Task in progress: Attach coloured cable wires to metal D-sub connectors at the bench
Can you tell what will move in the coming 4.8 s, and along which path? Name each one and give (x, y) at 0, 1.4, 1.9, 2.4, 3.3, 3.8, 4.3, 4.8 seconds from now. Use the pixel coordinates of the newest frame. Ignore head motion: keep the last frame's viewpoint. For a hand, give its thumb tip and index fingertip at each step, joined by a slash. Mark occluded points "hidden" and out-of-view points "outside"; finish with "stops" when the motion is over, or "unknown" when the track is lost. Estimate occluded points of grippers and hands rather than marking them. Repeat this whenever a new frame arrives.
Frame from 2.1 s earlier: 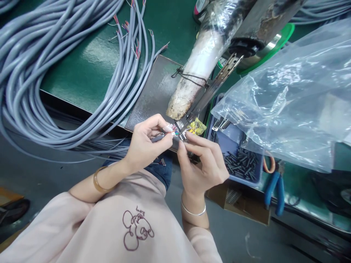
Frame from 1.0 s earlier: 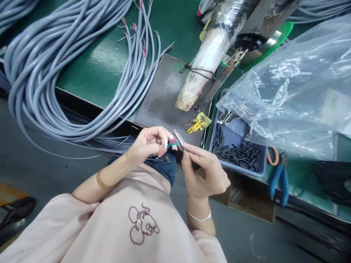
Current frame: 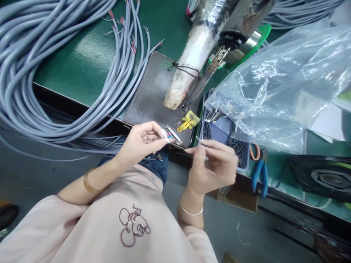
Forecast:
metal D-sub connector: (173, 134) (175, 122) (175, 119) (173, 124) (178, 158) (174, 151) (177, 147) (174, 148)
grey cable with coloured wires: (159, 140) (156, 129) (156, 128) (155, 132) (165, 165) (156, 161) (156, 157) (154, 153)
left hand: (174, 144)/(163, 140) (171, 130)/(165, 130) (168, 127)/(167, 130) (168, 133)/(165, 135) (175, 174)/(174, 156) (173, 168)/(168, 156) (171, 160)/(167, 161) (173, 160)/(164, 156)
right hand: (191, 144)/(193, 149) (177, 133)/(178, 139) (177, 129)/(177, 133) (175, 137)/(175, 141) (179, 153)/(183, 155) (178, 155)/(174, 152) (192, 154)/(183, 159) (179, 146)/(172, 142)

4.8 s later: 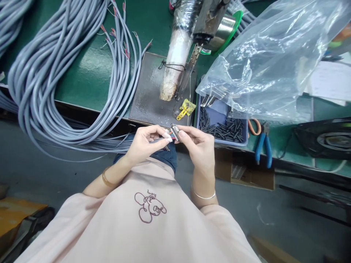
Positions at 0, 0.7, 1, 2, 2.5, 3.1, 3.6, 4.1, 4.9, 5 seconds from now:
metal D-sub connector: (175, 133) (171, 117) (172, 113) (173, 110) (173, 109) (173, 110) stops
grey cable with coloured wires: (159, 140) (158, 123) (157, 121) (158, 118) (157, 117) (158, 119) stops
left hand: (175, 142)/(168, 141) (174, 125)/(162, 125) (175, 118)/(163, 120) (172, 118)/(164, 118) (170, 116)/(163, 117) (169, 117)/(165, 118) (170, 123)/(164, 123) stops
right hand: (178, 130)/(173, 129) (177, 128)/(176, 133) (177, 123)/(177, 129) (177, 119)/(177, 123) (175, 118)/(176, 122) (174, 116)/(175, 121) (177, 120)/(178, 125) (194, 123)/(197, 116) (177, 121)/(177, 124) (179, 121)/(180, 124)

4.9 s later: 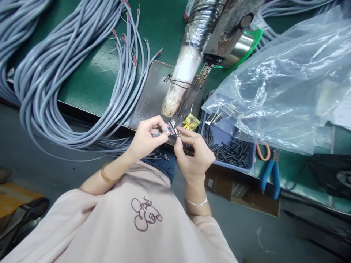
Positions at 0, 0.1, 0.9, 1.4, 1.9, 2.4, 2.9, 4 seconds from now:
metal D-sub connector: (173, 128) (173, 128) (178, 146) (173, 145) (168, 141) (198, 167) (167, 147) (176, 148)
grey cable with coloured wires: (158, 134) (158, 135) (161, 159) (157, 152) (153, 151) (180, 173) (152, 150) (157, 158)
left hand: (169, 136)/(163, 134) (169, 138)/(164, 135) (168, 160)/(170, 161) (161, 156)/(165, 155) (158, 155)/(162, 148) (179, 174)/(182, 175) (159, 154)/(159, 147) (165, 161)/(174, 157)
right hand: (177, 138)/(177, 142) (179, 138)/(179, 143) (181, 146)/(181, 149) (156, 159)/(156, 156) (154, 158)/(153, 161) (231, 149)/(228, 154) unknown

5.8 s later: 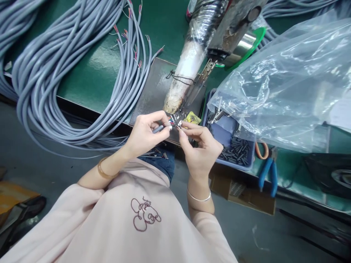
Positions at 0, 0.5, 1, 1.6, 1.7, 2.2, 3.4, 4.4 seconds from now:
metal D-sub connector: (176, 121) (173, 124) (172, 131) (176, 124) (175, 122) (173, 123) (165, 149) hidden
grey cable with coloured wires: (159, 129) (158, 131) (156, 136) (160, 131) (158, 130) (157, 132) (152, 154) hidden
left hand: (169, 130)/(165, 131) (166, 134)/(164, 135) (163, 134)/(165, 139) (166, 127)/(168, 131) (166, 125)/(169, 131) (165, 128)/(167, 134) (157, 151)/(158, 158) (126, 107)/(131, 108)
right hand: (180, 130)/(180, 135) (178, 133)/(177, 138) (193, 142)/(192, 142) (179, 135)/(177, 138) (179, 133)/(178, 137) (175, 133)/(173, 137) (220, 176)/(217, 165) (219, 125)/(224, 130)

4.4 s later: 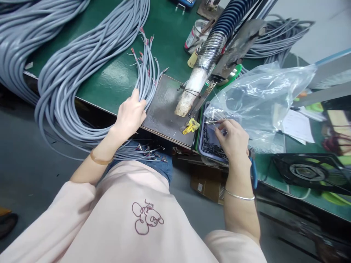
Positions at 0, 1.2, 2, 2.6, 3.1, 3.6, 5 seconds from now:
grey cable with coloured wires: (157, 81) (168, 141) (170, 141) (169, 146) (168, 146) (168, 150) (168, 131)
metal D-sub connector: (218, 123) (215, 154) (205, 133) (200, 137) (195, 139) (187, 136) (186, 128)
left hand: (141, 110)/(144, 111) (187, 141)/(176, 141) (189, 142)/(179, 137) (185, 146)/(176, 144) (181, 147)/(177, 148) (184, 151)/(179, 146) (185, 130)/(177, 130)
right hand: (215, 129)/(219, 133) (222, 151)/(229, 162) (204, 141)/(205, 141) (197, 146)/(198, 146) (190, 150)/(191, 150) (184, 152)/(182, 150) (189, 136)/(189, 140)

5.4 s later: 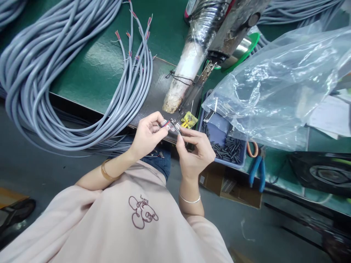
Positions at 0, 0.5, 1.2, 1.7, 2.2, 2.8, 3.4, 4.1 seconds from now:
metal D-sub connector: (175, 126) (177, 126) (176, 127) (177, 127) (176, 127) (177, 126) (177, 127) (183, 132)
left hand: (175, 128)/(163, 129) (174, 128)/(164, 129) (172, 128)/(163, 129) (172, 128)/(163, 129) (171, 129)/(163, 129) (174, 129)/(164, 129) (174, 129)/(164, 129) (175, 139)/(165, 137)
right hand: (179, 134)/(178, 141) (179, 134)/(178, 139) (178, 134)/(177, 140) (178, 133)/(177, 137) (178, 135)/(177, 139) (178, 132)/(178, 138) (179, 132)/(179, 139) (187, 138)/(187, 141)

